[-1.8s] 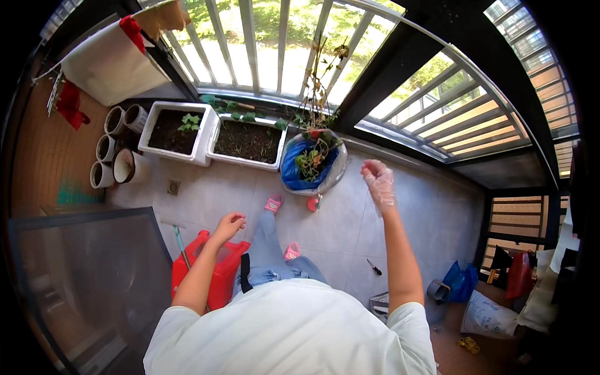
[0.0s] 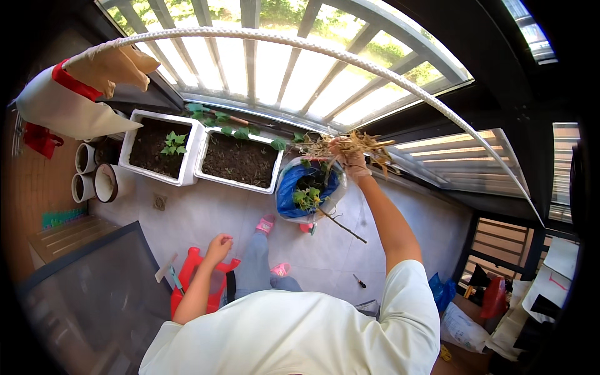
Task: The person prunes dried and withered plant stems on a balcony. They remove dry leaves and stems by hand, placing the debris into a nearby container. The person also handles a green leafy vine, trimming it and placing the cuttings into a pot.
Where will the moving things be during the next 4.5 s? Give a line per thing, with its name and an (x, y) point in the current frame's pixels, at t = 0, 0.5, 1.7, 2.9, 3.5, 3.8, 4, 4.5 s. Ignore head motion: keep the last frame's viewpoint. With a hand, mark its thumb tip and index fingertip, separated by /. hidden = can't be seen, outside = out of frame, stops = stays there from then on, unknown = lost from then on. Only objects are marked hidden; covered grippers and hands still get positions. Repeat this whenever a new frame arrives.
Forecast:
bundle of long dry stalks: (339, 147) (400, 206) outside (380, 343) (377, 327) (376, 332) (380, 331) (372, 334)
left hand: (230, 241)/(231, 238) (240, 243)/(241, 239) (399, 313)/(410, 286) (328, 349)/(337, 320) (325, 360)/(345, 335) (345, 341)/(366, 318) (350, 333)/(372, 314) (344, 334)/(356, 322)
right hand: (343, 144)/(334, 142) (401, 197)/(403, 194) (480, 372)/(481, 370) (436, 312)/(435, 312) (416, 310)/(409, 302) (383, 335)/(376, 322) (368, 341)/(362, 327) (362, 333)/(361, 321)

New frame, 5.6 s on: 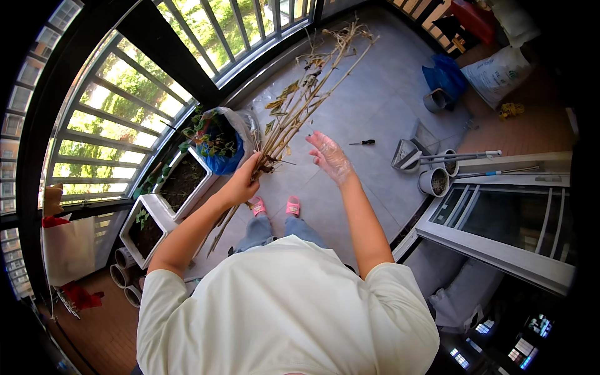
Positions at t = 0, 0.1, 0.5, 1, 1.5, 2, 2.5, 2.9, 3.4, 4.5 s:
bundle of long dry stalks: (283, 134) (295, 142) (302, 148) (280, 145) (279, 147) (249, 160) (238, 162) (239, 165) (234, 145) (247, 140)
clump of withered vine and leaves: hidden hidden hidden hidden (331, 124) (332, 133) (342, 125) (379, 86) (360, 115) (287, 186)
left hand: (256, 181)/(262, 153) (258, 186)/(270, 160) (254, 191)/(271, 168) (238, 187)/(255, 168) (226, 190)/(242, 171) (212, 194)/(219, 173) (196, 202)/(200, 181) (190, 212)/(191, 197) (207, 200)/(204, 183) (232, 172)/(232, 150)
right hand: (314, 138)/(313, 134) (318, 133)/(312, 130) (320, 130)/(312, 124) (329, 136)/(329, 138) (341, 102)/(343, 113) (333, 102)/(332, 108) (346, 82)/(344, 87) (399, 48)/(391, 52) (353, 76)/(355, 80) (270, 144)/(283, 133)

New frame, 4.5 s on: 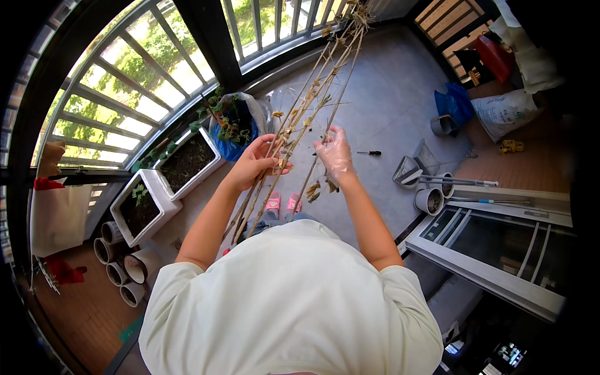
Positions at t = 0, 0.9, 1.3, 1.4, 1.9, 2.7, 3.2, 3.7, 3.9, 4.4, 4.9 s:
bundle of long dry stalks: (295, 131) (288, 120) (278, 120) (278, 117) (285, 114) (254, 98) (295, 103) (342, 116) (370, 118) (405, 130) (401, 119)
clump of withered vine and leaves: (323, 183) (299, 189) (289, 178) (292, 175) (302, 186) (350, 161) (314, 159) (373, 148) (387, 148) (422, 155) (427, 171)
left hand: (277, 161)/(279, 138) (271, 162)/(273, 147) (272, 149)/(273, 132) (273, 147)/(273, 131) (282, 148)/(281, 131) (256, 136)/(252, 126) (268, 161)/(281, 137) (300, 172)/(315, 149) (328, 174)/(344, 150) (378, 167)/(384, 154) (382, 152)/(387, 142)
right hand: (315, 140)/(327, 132) (278, 151)/(287, 141) (289, 139)/(288, 134) (292, 136)/(291, 133) (293, 145)/(289, 145) (360, 120)/(358, 121) (320, 114)/(323, 116) (379, 105)/(382, 103) (398, 121)/(398, 109) (445, 136)/(443, 135) (439, 150)/(435, 148)

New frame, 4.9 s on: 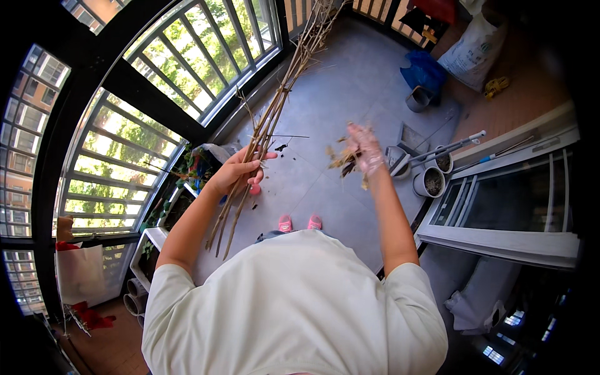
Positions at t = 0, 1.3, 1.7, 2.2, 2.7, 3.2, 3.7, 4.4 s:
bundle of long dry stalks: (268, 122) (256, 144) (244, 149) (223, 156) (225, 155) (179, 154) (205, 113) (257, 140)
clump of withered vine and leaves: (349, 157) (394, 81) (404, 84) (415, 100) (342, 123) (368, 119) (314, 140) (340, 111)
left hand: (258, 162)/(266, 149) (200, 208)/(201, 186) (183, 209)/(184, 194) (168, 221)/(170, 206) (166, 219)/(168, 204) (160, 221)/(157, 206) (194, 188)/(193, 176) (204, 185)/(209, 167)
right hand: (351, 128)/(350, 127) (380, 63)/(377, 51) (411, 50)/(412, 52) (419, 82)/(422, 79) (330, 100)/(335, 104) (365, 98)/(362, 99) (311, 113)/(309, 117) (325, 80)/(328, 78)

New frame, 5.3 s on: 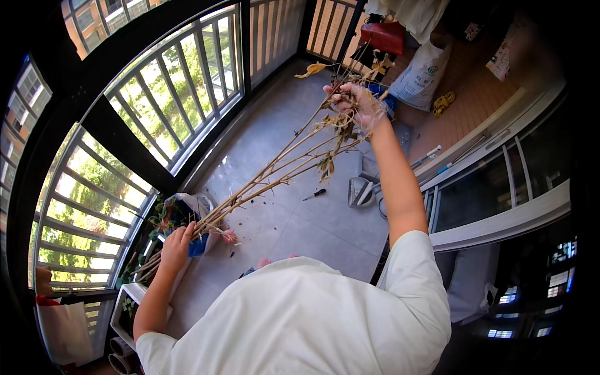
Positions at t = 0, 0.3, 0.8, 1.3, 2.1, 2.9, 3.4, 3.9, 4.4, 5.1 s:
bundle of long dry stalks: (255, 184) (247, 186) (225, 192) (226, 208) (278, 159) (436, 150) (425, 139) (437, 152) (459, 159) (467, 149)
clump of withered vine and leaves: (345, 122) (336, 129) (340, 165) (303, 145) (353, 202) (398, 205) (395, 208) (411, 231) (436, 280) (433, 285)
left hand: (187, 239)/(193, 222) (181, 240)/(187, 223) (165, 248)/(169, 231) (161, 247)/(168, 230) (245, 213)/(247, 204) (421, 168)/(419, 144) (451, 157)/(452, 145) (453, 170)/(454, 164) (461, 177)/(460, 174) (470, 164)/(469, 161)
right hand: (344, 85)/(338, 89) (328, 98)/(331, 98) (328, 136)/(329, 141) (317, 131)/(315, 129) (359, 184)/(351, 179) (403, 196)/(402, 196) (397, 199)/(397, 201) (415, 224)/(416, 219) (444, 279)/(442, 278) (441, 288)/(441, 285)

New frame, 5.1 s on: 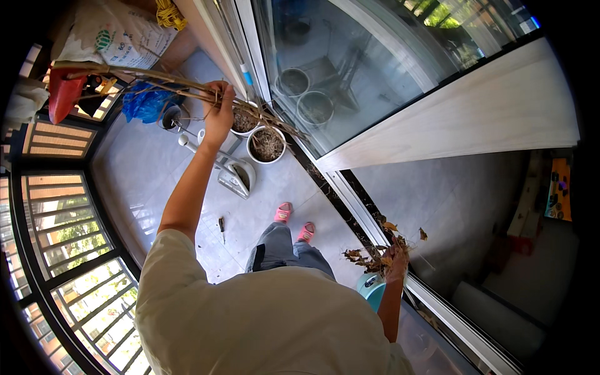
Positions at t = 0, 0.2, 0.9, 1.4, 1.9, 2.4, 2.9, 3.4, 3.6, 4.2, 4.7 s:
bundle of long dry stalks: (195, 89) (195, 93) (270, 111) (265, 101) (279, 99) (269, 97) (259, 77) stops
clump of withered vine and leaves: (381, 255) (376, 250) (372, 253) (372, 254) (368, 250) (362, 246) (360, 249) (360, 249) (359, 246) (360, 242) (357, 239)
left hand: (233, 89)/(224, 88) (237, 97)/(226, 96) (292, 120)/(286, 118) (292, 114)/(286, 112) (290, 109)/(284, 106) (287, 108)/(283, 107) (273, 85)/(264, 83) (273, 87)/(255, 82) (269, 85)/(253, 81) (266, 81)/(259, 79) (275, 126)/(276, 123)
right hand: (395, 246)/(394, 239) (390, 242)/(389, 234) (381, 242)/(380, 238) (379, 243)/(379, 238) (377, 238)/(375, 237) (374, 232)/(372, 231) (372, 234)/(369, 235) (371, 238)/(368, 236) (369, 232)/(368, 232) (369, 227)/(368, 227) (366, 226)/(364, 224)

